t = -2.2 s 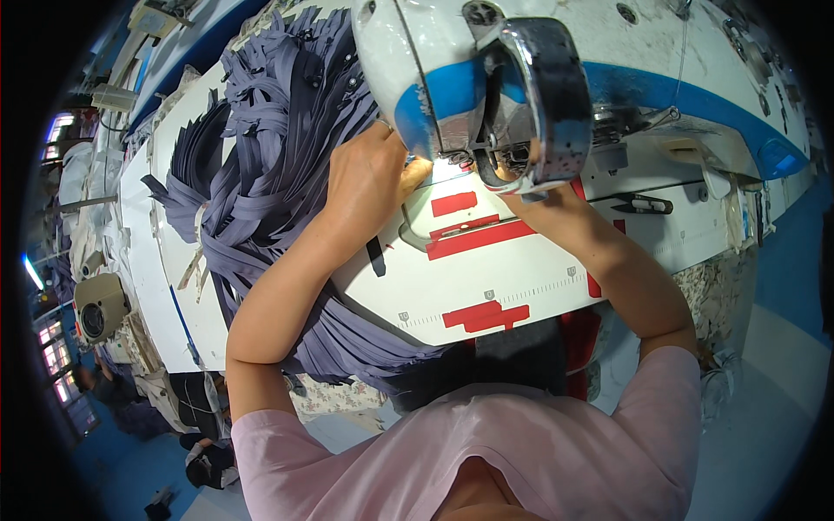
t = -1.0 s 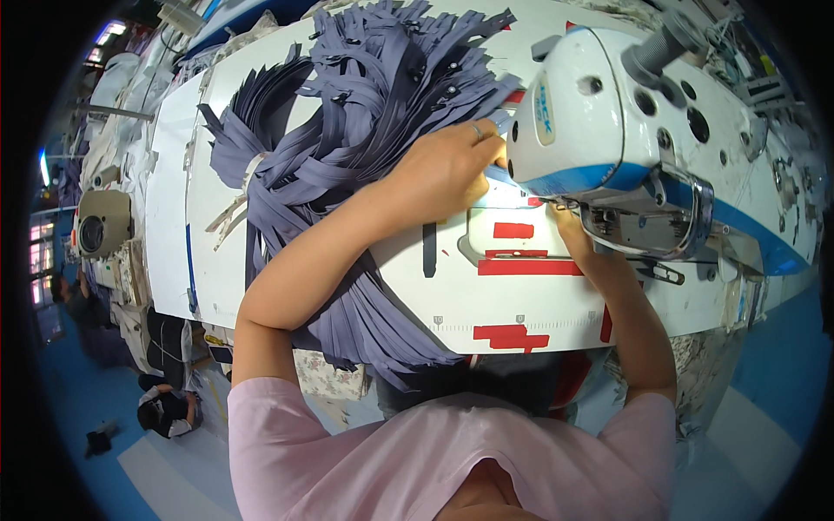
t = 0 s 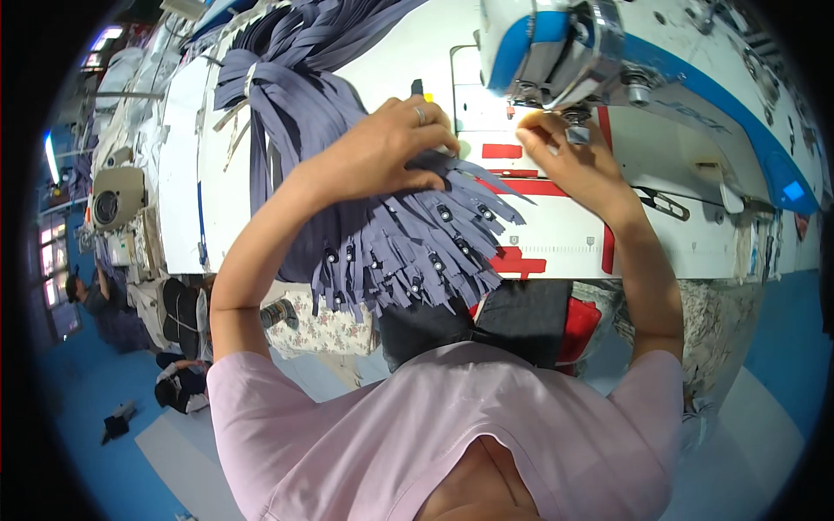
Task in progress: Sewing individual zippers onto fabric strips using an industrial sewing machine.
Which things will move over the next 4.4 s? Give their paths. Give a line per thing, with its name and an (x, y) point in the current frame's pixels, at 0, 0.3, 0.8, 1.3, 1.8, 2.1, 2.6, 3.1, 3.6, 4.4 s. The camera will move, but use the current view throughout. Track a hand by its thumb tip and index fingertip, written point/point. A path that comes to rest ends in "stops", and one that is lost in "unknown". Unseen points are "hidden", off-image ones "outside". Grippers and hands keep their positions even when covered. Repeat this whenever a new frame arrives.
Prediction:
tied bundle of purple-gray zippers: (297, 115) (303, 106) (298, 96) stops
purple-gray zipper: (459, 167) (483, 158) (481, 131) (478, 127) (510, 135) (508, 136) (511, 133) (509, 134) (474, 114) (469, 113)
left hand: (435, 178)/(453, 147) (465, 154)/(473, 145) (465, 121)/(455, 112) (458, 123)/(464, 105) (493, 147)/(493, 135) (497, 148)/(497, 135) (494, 145)/(495, 133) (495, 142)/(489, 128) (481, 122)/(476, 106) (471, 126)/(465, 107)
right hand: (526, 144)/(530, 130) (535, 135)/(541, 143) (519, 153)/(528, 132) (524, 154)/(523, 140) (533, 157)/(539, 132) (535, 156)/(539, 138) (531, 156)/(529, 135) (542, 154)/(534, 136) (547, 152)/(519, 125) (531, 138)/(536, 132)

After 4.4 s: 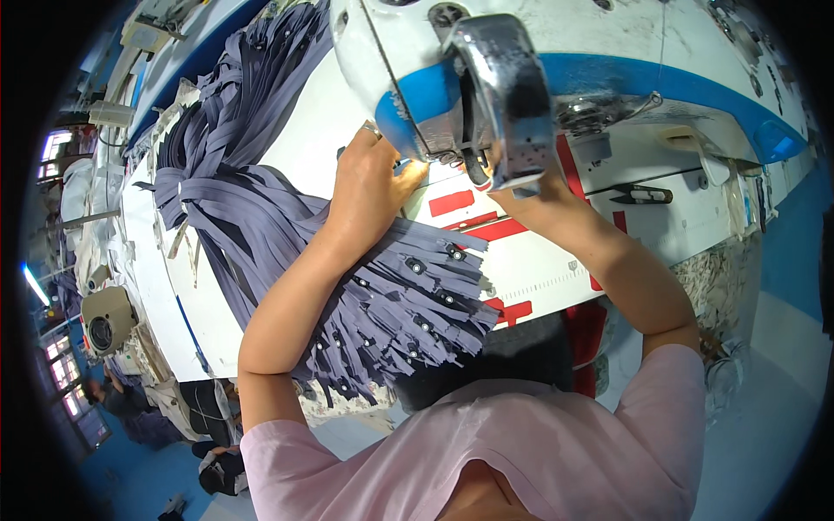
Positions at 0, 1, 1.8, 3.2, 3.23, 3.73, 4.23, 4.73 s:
purple-gray zipper: (405, 165) (406, 165) (406, 162) (331, 136) stops
purple-gray zipper: hidden hidden hidden (455, 179) (457, 176) (458, 174) (456, 175) (442, 167)
left hand: (414, 174)/(401, 156) (414, 170)/(402, 151) (418, 169)/(413, 148) (441, 193)/(439, 172) (440, 193)/(436, 173) (442, 186)/(439, 176) (443, 186)/(437, 176) (431, 168)/(411, 163)
right hand: (478, 174)/(483, 163) (474, 169)/(487, 164) (481, 185)/(473, 138) (489, 184)/(491, 168) (490, 185)/(488, 167) (488, 187)/(491, 169) (483, 184)/(487, 169) (469, 171)/(478, 163)

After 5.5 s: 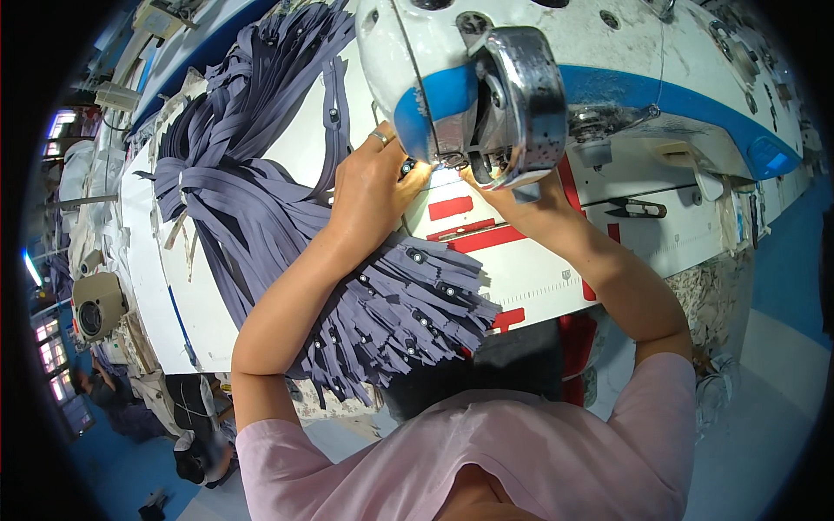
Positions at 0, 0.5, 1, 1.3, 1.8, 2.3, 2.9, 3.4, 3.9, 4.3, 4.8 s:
purple-gray zipper: (412, 164) (410, 163) (412, 167) (411, 164) (411, 165) (408, 165) (412, 155) (332, 117) stops
purple-gray zipper: hidden hidden hidden hidden hidden hidden hidden (424, 240) (440, 181) (443, 187) (431, 182)
left hand: (423, 171)/(416, 155) (420, 171)/(407, 159) (422, 175)/(409, 159) (422, 173)/(408, 156) (422, 173)/(410, 152) (418, 172)/(407, 155) (427, 162)/(408, 150) (394, 232)/(406, 205) (430, 193)/(424, 175) (430, 192)/(425, 175) (407, 191)/(405, 174)
right hand: (467, 170)/(477, 163) (477, 177)/(480, 156) (475, 170)/(478, 161) (480, 173)/(481, 161) (481, 175)/(480, 156) (475, 189)/(474, 155) (488, 175)/(490, 139) (459, 235)/(455, 228) (465, 184)/(475, 182) (458, 192)/(466, 185) (458, 195)/(464, 179)

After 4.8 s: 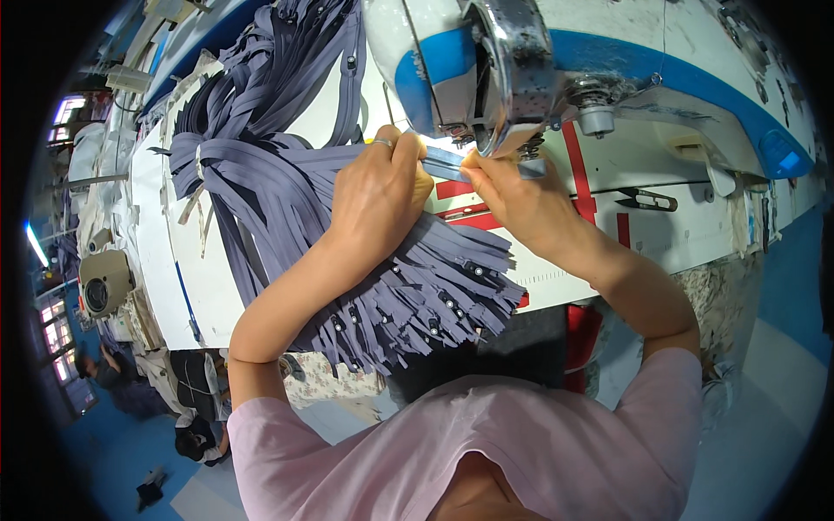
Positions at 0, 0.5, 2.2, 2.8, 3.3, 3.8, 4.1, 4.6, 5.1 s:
purple-gray zipper: (440, 163) (459, 162) (445, 156) (445, 157) (444, 156) (443, 155) (444, 156) (448, 157) (374, 93)
left hand: (416, 170)/(415, 153) (441, 173)/(439, 164) (424, 154)/(400, 155) (425, 153)/(401, 153) (425, 156)/(399, 153) (421, 152)/(399, 153) (423, 154)/(399, 154) (428, 155)/(403, 157) (368, 108)/(362, 106)
right hand: (468, 176)/(474, 161) (490, 168)/(486, 145) (483, 161)/(486, 147) (483, 164)/(483, 151) (483, 165)/(481, 130) (487, 160)/(496, 134) (483, 163)/(482, 129) (490, 169)/(480, 141) (481, 212)/(490, 200)

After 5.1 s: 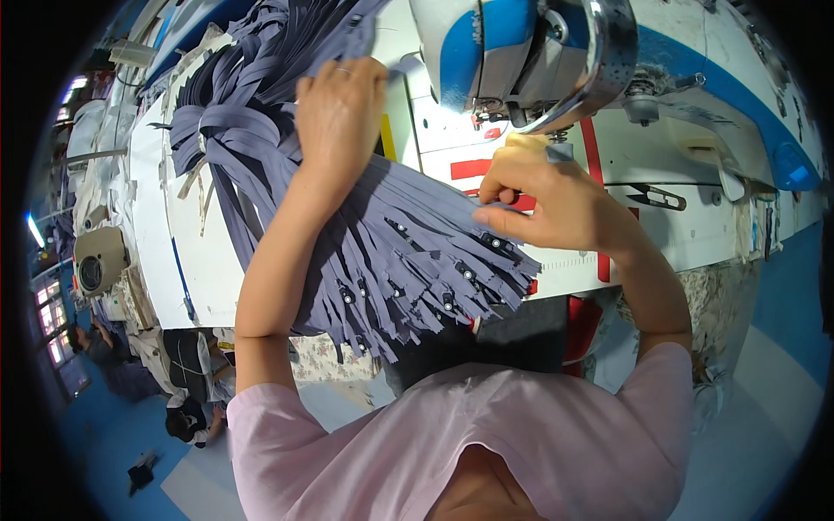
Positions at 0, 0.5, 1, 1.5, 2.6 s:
purple-gray zipper: (395, 68) (370, 93) stops
purple-gray zipper: (456, 203) (470, 174) (470, 152) (467, 147) (476, 143)
left hand: (387, 84)/(381, 80) (463, 164)/(456, 150) (453, 161)/(446, 139) (444, 149)/(414, 159) (463, 164)/(457, 140)
right hand: (497, 195)/(507, 184) (496, 165)/(499, 170) (506, 171)/(501, 150) (516, 155)/(513, 144) (508, 155)/(508, 144)

